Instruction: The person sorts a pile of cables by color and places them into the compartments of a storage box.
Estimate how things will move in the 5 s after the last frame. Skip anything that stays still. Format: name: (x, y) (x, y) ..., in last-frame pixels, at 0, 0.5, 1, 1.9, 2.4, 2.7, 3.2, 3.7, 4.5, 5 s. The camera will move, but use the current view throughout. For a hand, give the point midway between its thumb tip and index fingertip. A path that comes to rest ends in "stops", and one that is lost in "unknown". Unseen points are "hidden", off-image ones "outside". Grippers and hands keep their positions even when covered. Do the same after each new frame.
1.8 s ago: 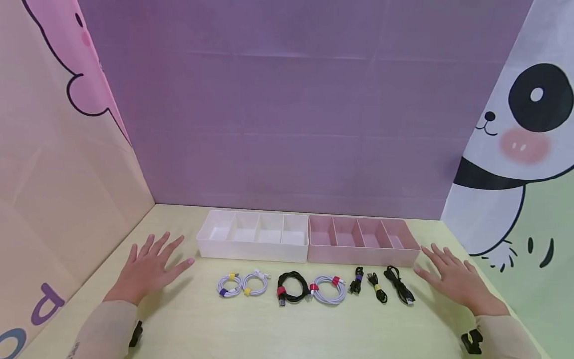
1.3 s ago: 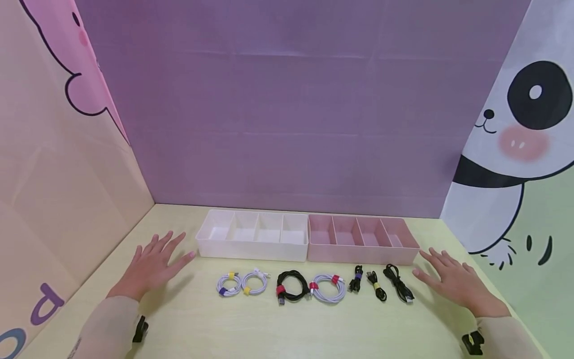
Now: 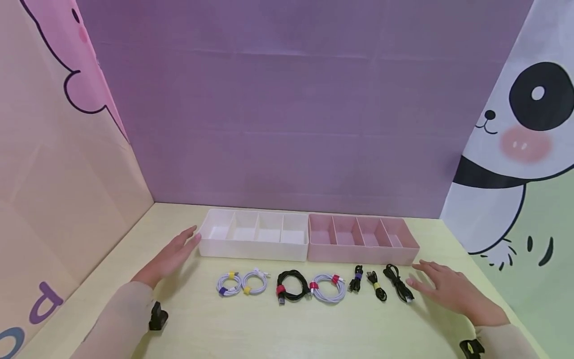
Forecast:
larger black cable bundle: (398, 283) (398, 283) (398, 283) (398, 282) (398, 282) (398, 282) (396, 280) (396, 275) (396, 268) (398, 257)
right hand: (399, 271) (395, 272) (389, 275) (385, 275) (385, 280) (386, 279) (385, 278) (384, 274) (386, 268) (388, 258)

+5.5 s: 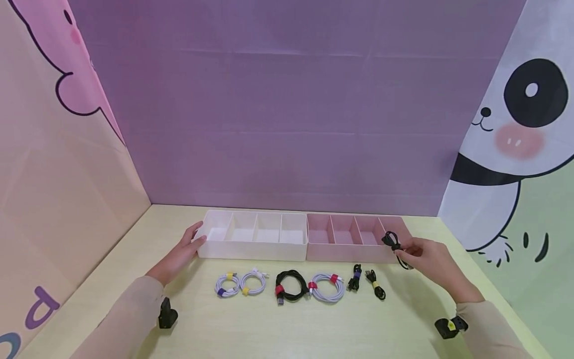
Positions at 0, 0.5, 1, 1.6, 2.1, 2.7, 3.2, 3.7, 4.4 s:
larger black cable bundle: (397, 249) (396, 243) (397, 235) (397, 230) (399, 227) (399, 225) (400, 227) (396, 236) (393, 239)
right hand: (386, 252) (387, 245) (387, 237) (387, 231) stops

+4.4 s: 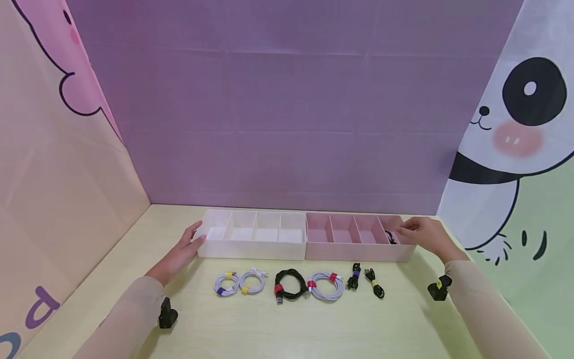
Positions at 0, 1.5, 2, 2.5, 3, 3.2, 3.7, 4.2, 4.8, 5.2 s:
right hand: (388, 229) (378, 244) (374, 249) (367, 262) (363, 273) (363, 277) (361, 280) (363, 280) (363, 276) (364, 270)

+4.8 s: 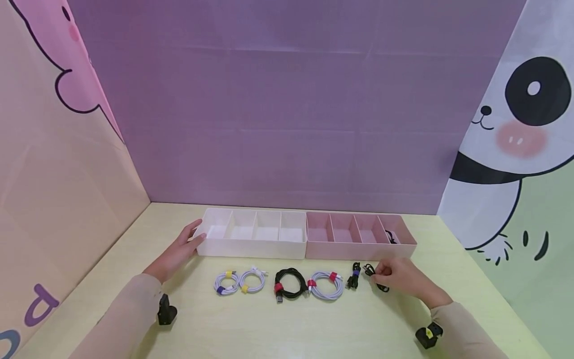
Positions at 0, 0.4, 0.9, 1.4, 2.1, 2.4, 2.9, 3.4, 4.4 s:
black cable with yellow strap: (376, 278) (376, 272) (377, 265) (377, 258) (379, 248) (379, 245) (378, 238) (377, 233) (376, 229)
right hand: (364, 276) (364, 270) (364, 264) (365, 257) (368, 247) (368, 244) (367, 238) (366, 233) (365, 228)

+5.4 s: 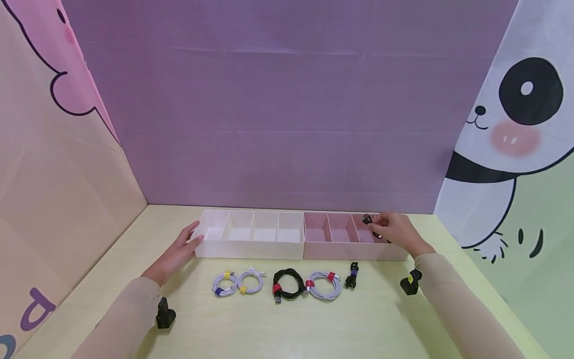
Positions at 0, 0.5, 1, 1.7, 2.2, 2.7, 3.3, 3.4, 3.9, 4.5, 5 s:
black cable with yellow strap: (372, 225) (373, 226) (365, 239) stops
right hand: (361, 225) (362, 226) (361, 225) (359, 228) (356, 231) (356, 235) (356, 241) (356, 243) (352, 251) (346, 259) (345, 265)

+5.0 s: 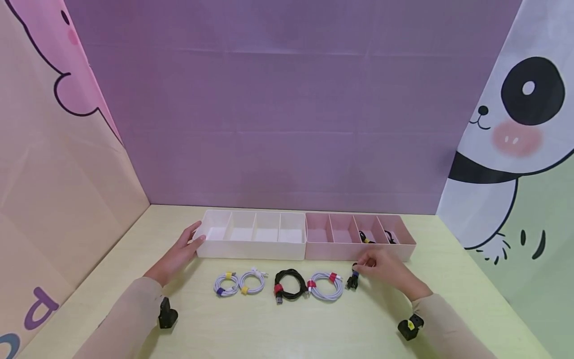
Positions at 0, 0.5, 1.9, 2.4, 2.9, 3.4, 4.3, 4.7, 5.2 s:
black cable with blue strap: (354, 276) (355, 276) (357, 278) (357, 277) (357, 273) (355, 266) (354, 255) (353, 250) (350, 244)
right hand: (347, 266) (347, 270) (346, 274) (346, 274) (346, 269) (344, 262) (345, 252) (344, 247) (340, 242)

